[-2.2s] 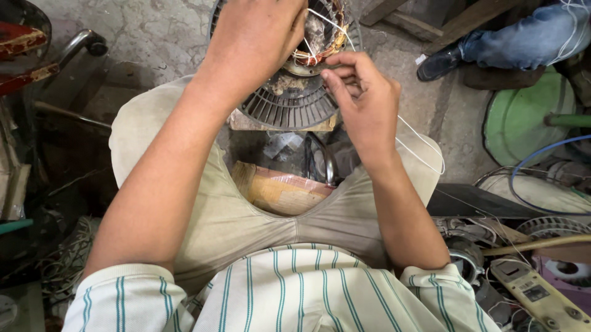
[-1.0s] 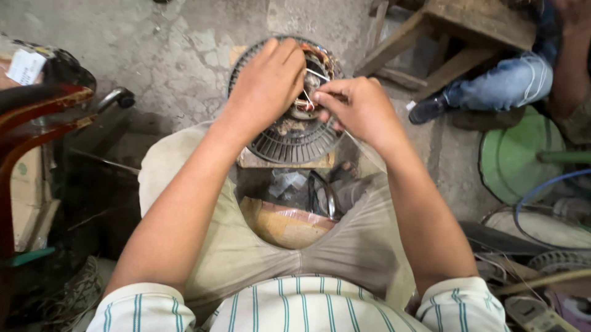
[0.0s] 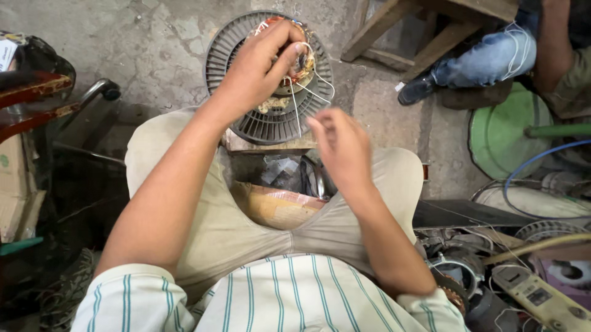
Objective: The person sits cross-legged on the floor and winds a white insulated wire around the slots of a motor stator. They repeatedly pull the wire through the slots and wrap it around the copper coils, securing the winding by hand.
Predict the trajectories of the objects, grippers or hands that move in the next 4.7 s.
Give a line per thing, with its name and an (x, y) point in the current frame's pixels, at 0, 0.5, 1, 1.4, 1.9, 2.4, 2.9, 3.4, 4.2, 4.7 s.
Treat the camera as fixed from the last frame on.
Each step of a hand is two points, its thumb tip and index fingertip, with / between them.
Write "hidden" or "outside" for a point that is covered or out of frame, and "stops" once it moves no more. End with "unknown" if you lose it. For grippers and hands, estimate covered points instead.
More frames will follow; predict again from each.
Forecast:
white binding wire: (297, 109) (312, 127) (304, 88) (318, 93) (314, 110) (329, 120) (319, 102) (315, 87) (310, 84) (315, 62)
motor stator with copper coils: (282, 55) (285, 55) (289, 56) (284, 58) (284, 52) (284, 54) (291, 52) (295, 48) (297, 51) (291, 47)
left hand: (301, 49)/(296, 46) (304, 52)/(295, 49) (305, 53)/(298, 48) (304, 54)/(295, 52) (306, 63)/(298, 56) (300, 93)/(300, 70) (291, 85)/(297, 63) (297, 88)/(292, 64) (299, 93)/(313, 62) (300, 89)/(313, 65)
right hand: (310, 127)/(318, 121) (332, 179)/(340, 176) (304, 97)/(303, 105) (408, 68)/(393, 89) (329, 143)/(336, 141) (360, 163)/(352, 174) (330, 138)/(343, 117) (319, 93)/(320, 104) (332, 73)/(330, 91) outside/(338, 30)

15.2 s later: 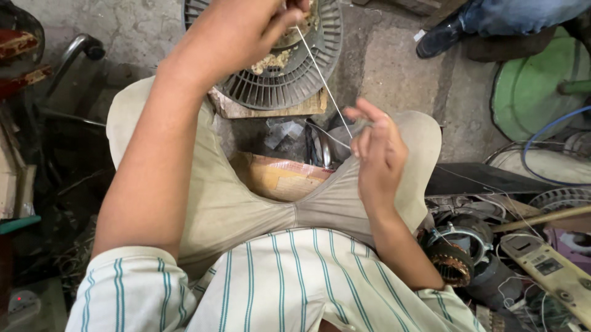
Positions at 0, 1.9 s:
white binding wire: (325, 85) outside
right hand: (384, 122)/(363, 112) outside

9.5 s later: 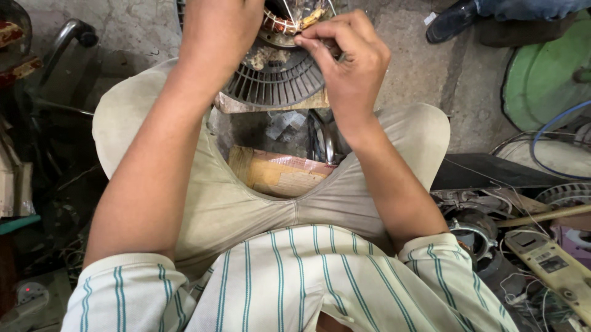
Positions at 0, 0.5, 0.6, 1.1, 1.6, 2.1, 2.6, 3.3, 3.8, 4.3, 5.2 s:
white binding wire: (290, 14) (286, 13) outside outside outside (313, 42) (330, 73) (304, 79) (301, 34) (341, 43) (312, 51)
right hand: (300, 38)/(311, 31) (294, 50)/(304, 5) (297, 53)/(305, 20) (296, 28)/(299, 14) (304, 36)/(303, 21) outside/(376, 6) (293, 175)/(288, 167) (304, 147)/(313, 146) (302, 59)/(306, 69) (425, 76)/(393, 89) (325, 78)/(325, 109)

